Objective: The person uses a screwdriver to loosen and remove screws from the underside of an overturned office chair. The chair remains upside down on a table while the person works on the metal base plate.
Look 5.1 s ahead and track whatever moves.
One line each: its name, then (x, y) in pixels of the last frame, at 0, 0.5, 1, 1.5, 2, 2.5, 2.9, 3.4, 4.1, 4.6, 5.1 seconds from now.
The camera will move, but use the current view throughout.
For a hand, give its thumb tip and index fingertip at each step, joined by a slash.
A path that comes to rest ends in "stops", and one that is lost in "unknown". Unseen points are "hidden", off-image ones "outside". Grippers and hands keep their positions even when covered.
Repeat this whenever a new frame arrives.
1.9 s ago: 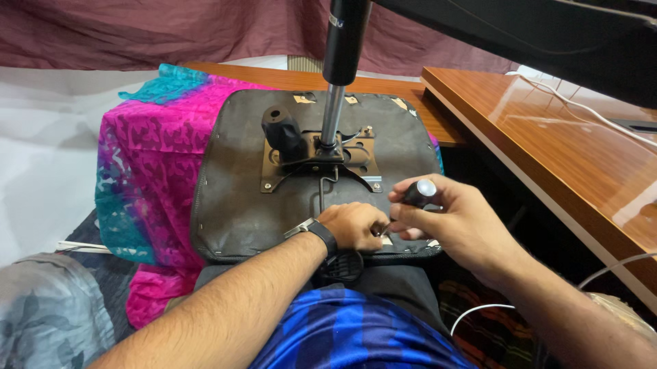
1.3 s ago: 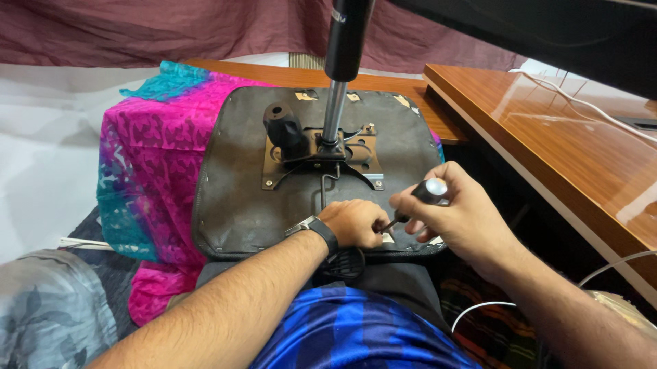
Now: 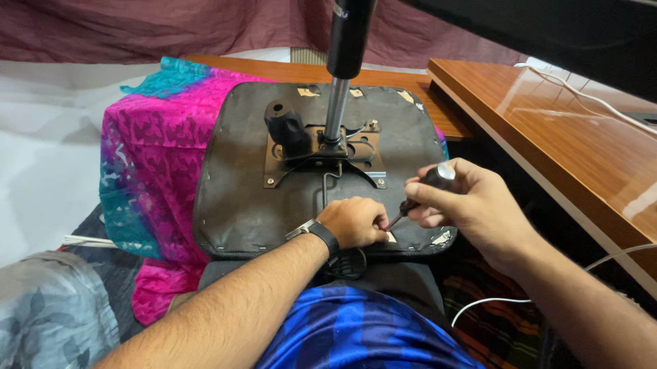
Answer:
screwdriver with dark red handle and silver cap: (421, 193) (418, 202) (416, 201) (416, 201) (424, 202) (424, 203) (420, 202) (424, 198) (414, 195) (409, 201) (418, 201)
right hand: (417, 190)/(418, 181) (405, 203)/(418, 190) (402, 200)/(413, 192) (400, 200)/(415, 191) (406, 195)/(421, 182) (405, 199)/(419, 191) (402, 198)/(422, 192) (409, 193)/(430, 190) (413, 201)/(403, 182) (411, 214)/(399, 190) (424, 207)/(410, 186)

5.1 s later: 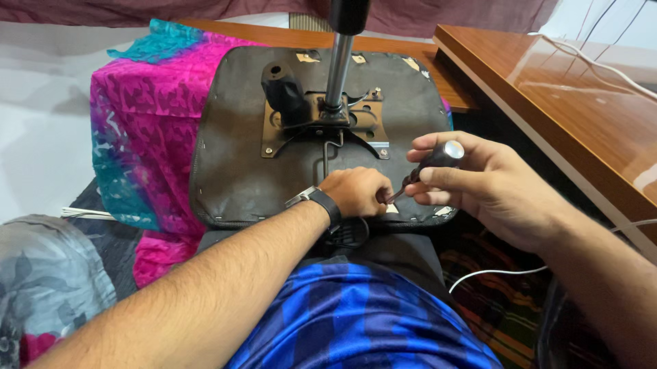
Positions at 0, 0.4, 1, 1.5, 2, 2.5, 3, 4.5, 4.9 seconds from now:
right hand: (431, 174)/(416, 152) (423, 162)/(423, 147) (429, 166)/(419, 144) (427, 171)/(415, 148) (429, 163)/(420, 146) (424, 172)/(415, 146) (431, 162)/(420, 140) (428, 158)/(425, 141) (414, 165)/(440, 163)

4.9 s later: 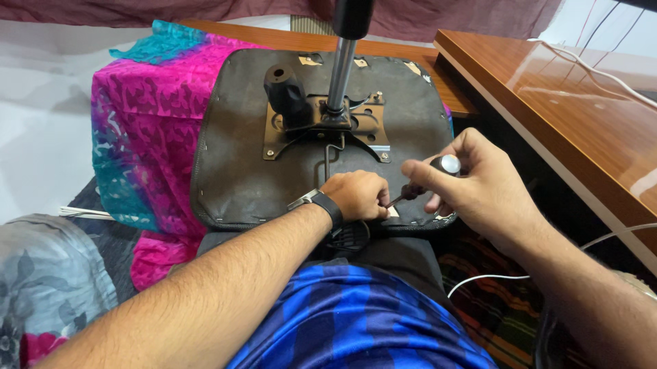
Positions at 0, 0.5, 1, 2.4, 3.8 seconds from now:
right hand: (416, 169)/(441, 167) (418, 170)/(429, 163) (426, 161)/(438, 152) (445, 152)/(430, 139) (435, 155)/(434, 139)

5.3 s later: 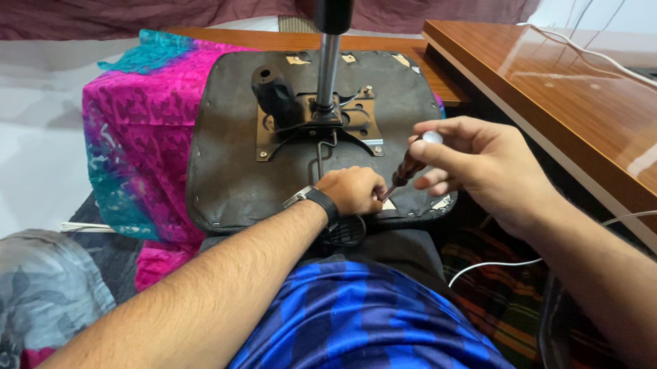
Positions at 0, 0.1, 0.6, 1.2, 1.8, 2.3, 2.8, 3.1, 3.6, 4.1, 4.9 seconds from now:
right hand: (424, 149)/(415, 136) (416, 150)/(430, 143) (414, 159)/(405, 137) (415, 159)/(409, 140) (415, 157)/(425, 151) (419, 155)/(411, 137) (422, 158)/(405, 141) (409, 163)/(407, 144) (407, 156)/(418, 148) (408, 159)/(430, 149) (402, 164)/(399, 153)

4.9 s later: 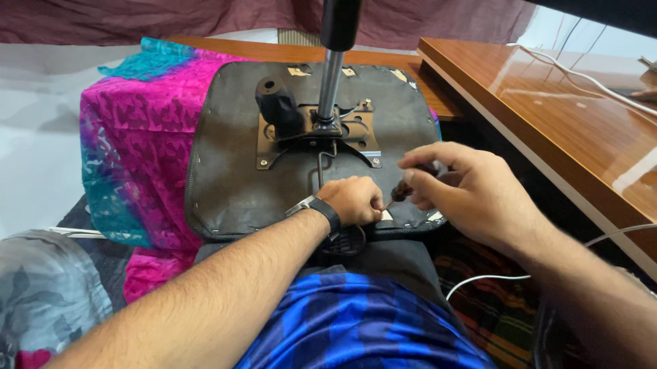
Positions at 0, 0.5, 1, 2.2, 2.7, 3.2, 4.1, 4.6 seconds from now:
screwdriver with dark red handle and silver cap: (411, 182) (415, 181) (413, 188) (417, 190) (429, 231) (436, 190) (417, 181) (419, 180)
right hand: (404, 176)/(401, 165) (415, 174)/(408, 149) (415, 175)/(419, 156) (428, 183)/(424, 166) (411, 203)/(421, 184) (448, 198)/(442, 176) (427, 163)/(430, 162) (424, 164)/(424, 159)

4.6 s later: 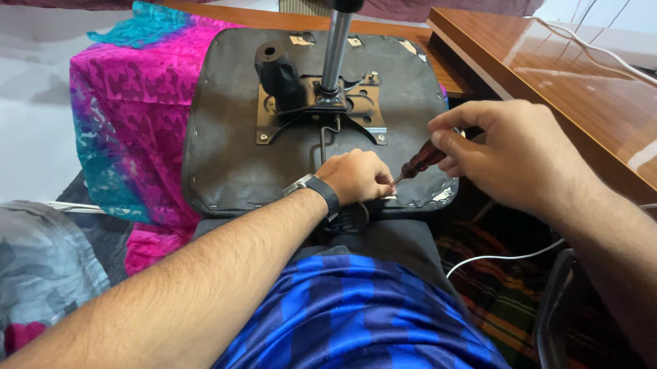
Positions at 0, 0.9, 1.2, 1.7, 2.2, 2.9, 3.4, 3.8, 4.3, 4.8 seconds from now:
right hand: (435, 137)/(435, 133) (441, 144)/(465, 146) (456, 154)/(455, 131) (440, 131)/(469, 151) (436, 155)/(442, 124) (447, 136)/(479, 164) (436, 154)/(443, 143) (430, 141)/(450, 133) (438, 157)/(434, 125) (443, 126)/(485, 141)

